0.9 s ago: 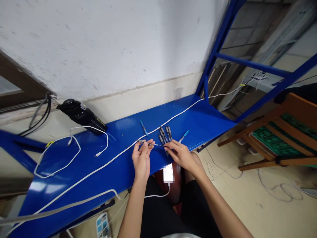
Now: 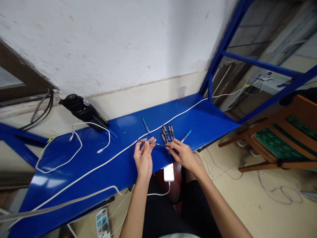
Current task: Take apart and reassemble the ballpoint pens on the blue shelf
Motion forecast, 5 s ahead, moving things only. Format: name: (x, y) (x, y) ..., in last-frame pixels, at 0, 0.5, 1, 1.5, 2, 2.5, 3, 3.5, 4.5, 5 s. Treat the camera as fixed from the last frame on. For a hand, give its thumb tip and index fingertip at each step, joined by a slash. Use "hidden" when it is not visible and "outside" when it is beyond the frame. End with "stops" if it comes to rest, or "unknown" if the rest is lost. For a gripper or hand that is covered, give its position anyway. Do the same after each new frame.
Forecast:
grey ballpoint pen barrel: (146, 141) (151, 141) (151, 143) (147, 143) (147, 143) (154, 144) stops
left hand: (148, 141)/(146, 140) (155, 142)/(151, 141) (154, 143)/(152, 142) (151, 142)/(148, 141) (153, 143)/(150, 141) (160, 145)/(158, 142) (155, 145)/(157, 145) (157, 147)/(161, 147) stops
right hand: (168, 148)/(165, 147) (165, 147)/(162, 146) (162, 150)/(164, 149) (164, 149)/(163, 148) (164, 147)/(163, 147) (162, 148)/(162, 148) (169, 162)/(168, 156) (171, 176)/(173, 167) (172, 172)/(173, 162) (170, 172)/(174, 162)

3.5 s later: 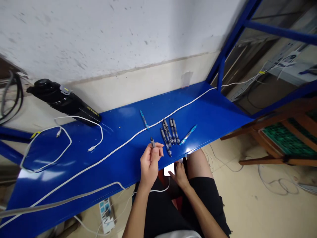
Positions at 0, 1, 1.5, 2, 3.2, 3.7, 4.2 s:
right hand: (171, 171)/(175, 162) (173, 167)/(175, 157) (171, 167)/(175, 157) (166, 164)/(174, 157) (173, 159)/(174, 155) (172, 160)/(174, 156) (172, 162)/(174, 158)

